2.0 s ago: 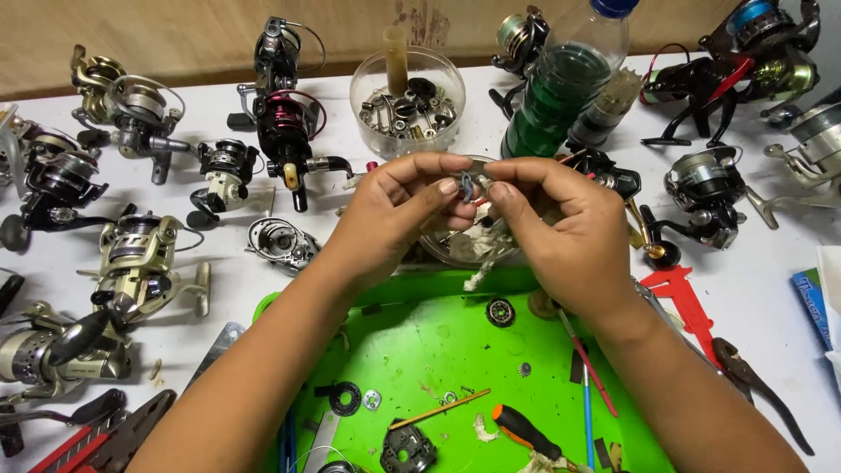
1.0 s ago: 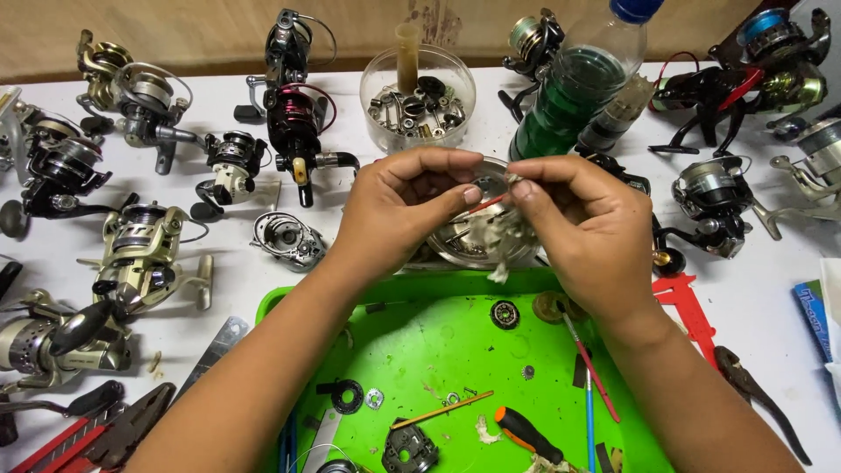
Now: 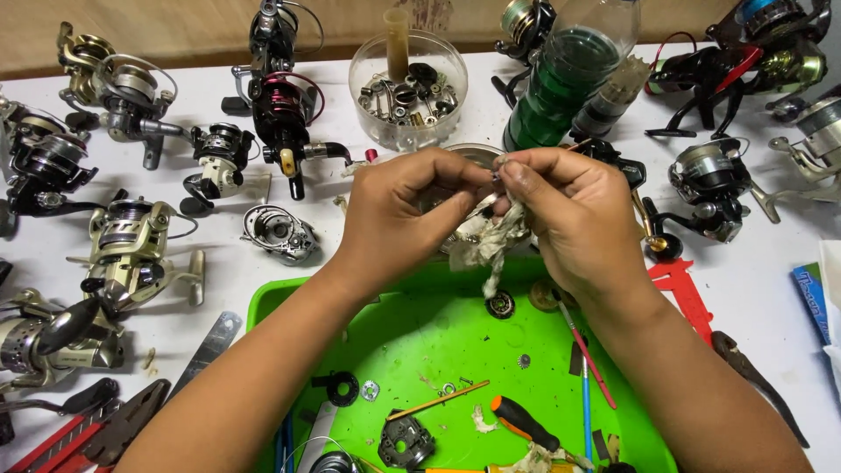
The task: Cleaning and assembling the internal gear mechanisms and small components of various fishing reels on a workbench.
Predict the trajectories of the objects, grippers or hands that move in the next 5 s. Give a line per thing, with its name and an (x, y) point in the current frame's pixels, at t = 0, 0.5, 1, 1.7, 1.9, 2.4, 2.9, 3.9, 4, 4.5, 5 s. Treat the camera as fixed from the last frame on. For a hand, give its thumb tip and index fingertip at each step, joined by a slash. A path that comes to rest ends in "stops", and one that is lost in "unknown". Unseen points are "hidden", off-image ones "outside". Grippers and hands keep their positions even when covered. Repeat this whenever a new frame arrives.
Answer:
small gray metal reel slider: (497, 175) (481, 171) (487, 175) (476, 174) (480, 174) (480, 178) (480, 181) stops
large crumpled dirty tissue: (493, 236) (483, 241) (488, 243) (476, 250) (485, 243) (488, 239) (489, 242) (479, 243) (481, 244) (477, 243) (493, 237)
left hand: (472, 191)/(483, 180) (473, 181)/(476, 151) (477, 190)/(485, 161) (475, 189)/(475, 158) (478, 191)/(480, 160) (468, 194)/(474, 166) (476, 196)/(478, 169) (471, 198)/(475, 171) (471, 197)/(476, 169) (472, 191)/(479, 170) (468, 179)/(484, 174)
right hand: (509, 172)/(501, 163) (493, 183)/(493, 164) (494, 182)/(494, 165) (491, 184)/(489, 184) (492, 186)/(495, 180) (498, 179)/(495, 179) (501, 183)/(499, 186) (498, 189)/(495, 189) (495, 191)/(495, 188) (496, 191)/(490, 192) (503, 180)/(499, 173)

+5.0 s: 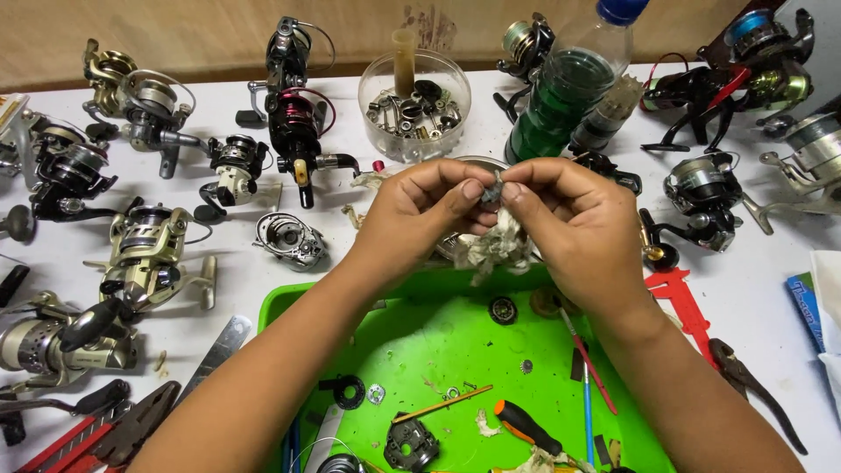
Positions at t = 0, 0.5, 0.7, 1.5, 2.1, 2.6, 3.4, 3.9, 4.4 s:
small gray metal reel slider: (490, 194) (504, 183) (499, 194) (487, 176) (476, 151) (459, 206) (434, 287) (429, 303) (433, 308)
large crumpled dirty tissue: (498, 243) (494, 232) (503, 244) (486, 226) (470, 242) (560, 355) outside stops
left hand: (476, 189)/(490, 184) (495, 200)/(496, 180) (497, 214)/(496, 185) (475, 194)/(483, 168) (469, 171)/(471, 148) (434, 170)/(431, 171) (425, 302)/(430, 278) (420, 310)/(425, 298) (423, 316)/(428, 302)
right hand: (508, 190)/(505, 183) (506, 193)/(509, 170) (508, 198)/(507, 171) (512, 183)/(518, 167) (488, 212)/(499, 200) (610, 339)/(596, 317) (448, 322)/(448, 287) (436, 315)/(444, 305) (439, 318)/(450, 312)

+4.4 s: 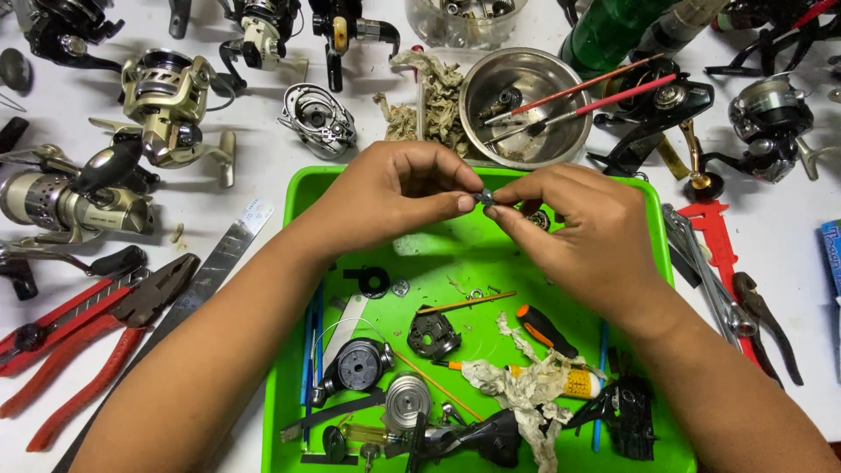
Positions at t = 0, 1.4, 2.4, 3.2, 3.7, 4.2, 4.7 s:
small gray metal reel slider: (484, 197) (497, 184) hidden (574, 91) (566, 88) (561, 85) (563, 81)
left hand: (472, 204)/(477, 191) (486, 193)/(506, 162) (578, 111)/(560, 131) (564, 107)/(563, 90) (556, 103)/(546, 102) (558, 95)/(564, 72) (557, 92)/(545, 84)
right hand: (489, 208)/(503, 201) (502, 194)/(519, 188) (594, 348)/(582, 336) (600, 370)/(580, 349) (588, 357)/(579, 346) (511, 324)/(535, 326) (556, 340)/(557, 337)

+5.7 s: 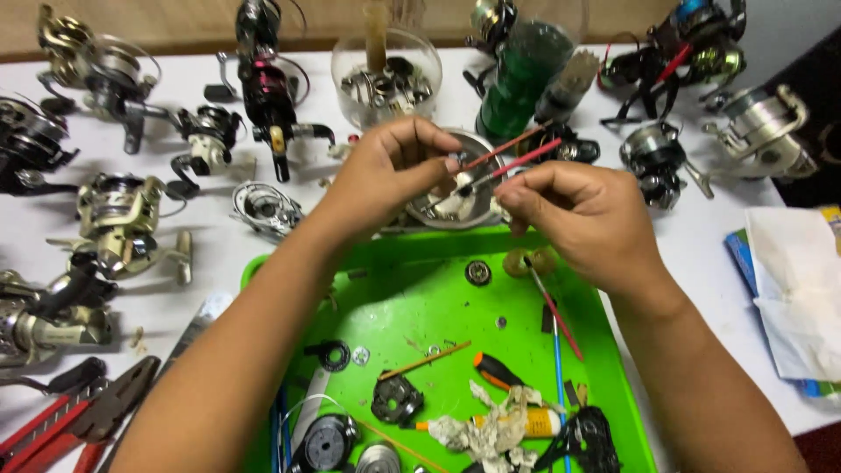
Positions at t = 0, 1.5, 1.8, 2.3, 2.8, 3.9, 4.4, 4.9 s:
small gray metal reel slider: (459, 156) (446, 140) (449, 141) (460, 144) (465, 140) (483, 154) stops
small twisted tissue scrap: (501, 197) (469, 178) (467, 177) (502, 167) (510, 145) (500, 152) stops
left hand: (456, 170)/(455, 160) (435, 139)/(448, 123) (436, 141)/(448, 122) (457, 154)/(457, 134) (457, 151)/(454, 136) (477, 172)/(470, 141) (482, 170)/(473, 137) (482, 167)/(474, 126)
right hand: (504, 194)/(504, 199) (482, 174)/(489, 204) (484, 184)/(470, 175) (514, 168)/(524, 155) (514, 157)/(512, 129) (499, 156)/(522, 136) (504, 152)/(504, 155) (501, 149)/(502, 153)

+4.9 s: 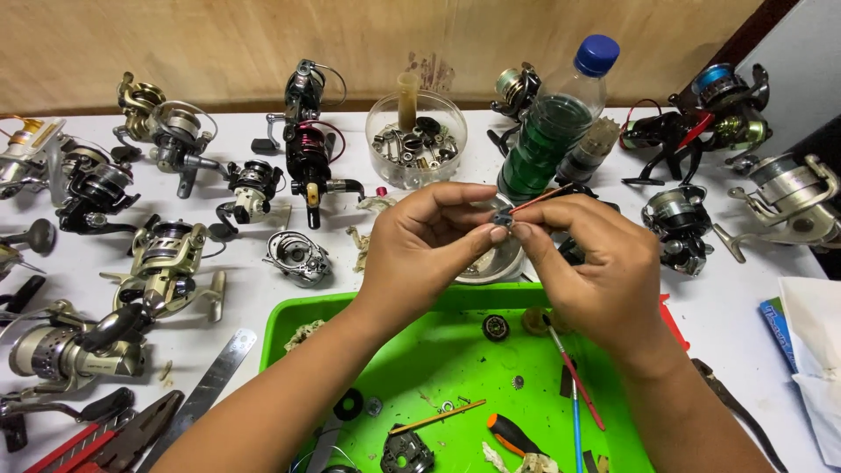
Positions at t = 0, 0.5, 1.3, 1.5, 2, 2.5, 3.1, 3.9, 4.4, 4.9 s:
small gray metal reel slider: (502, 219) (492, 210) (477, 220) (493, 233) (488, 217) (488, 212) (495, 221) (497, 217) (503, 225) (506, 224)
left hand: (499, 235)/(493, 196) (485, 222)/(485, 187) (473, 225)/(484, 204) (486, 241)/(491, 208) (478, 221)/(466, 183) (478, 213)/(469, 178) (488, 221)/(478, 184) (487, 222)/(478, 185) (496, 235)/(491, 198) (496, 233)/(488, 193)
right hand: (518, 222)/(519, 225) (521, 223)/(514, 220) (549, 211)/(530, 226) (509, 220)/(504, 222) (527, 214)/(512, 228) (517, 214)/(505, 204) (513, 219)/(507, 214) (510, 221)/(508, 207) (515, 227)/(513, 219) (521, 227)/(521, 229)

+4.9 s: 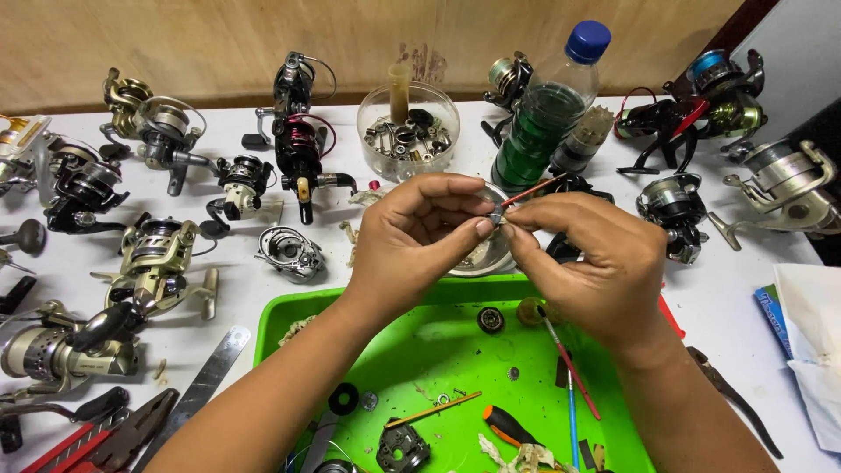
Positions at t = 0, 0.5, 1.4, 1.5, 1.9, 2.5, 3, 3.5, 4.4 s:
left hand: (488, 225)/(479, 185) (489, 234)/(484, 196) (488, 231)/(480, 192) (488, 233)/(482, 196) (486, 230)/(483, 196) (479, 222)/(473, 193) (470, 218)/(469, 190) (482, 229)/(476, 188) (488, 233)/(481, 213)

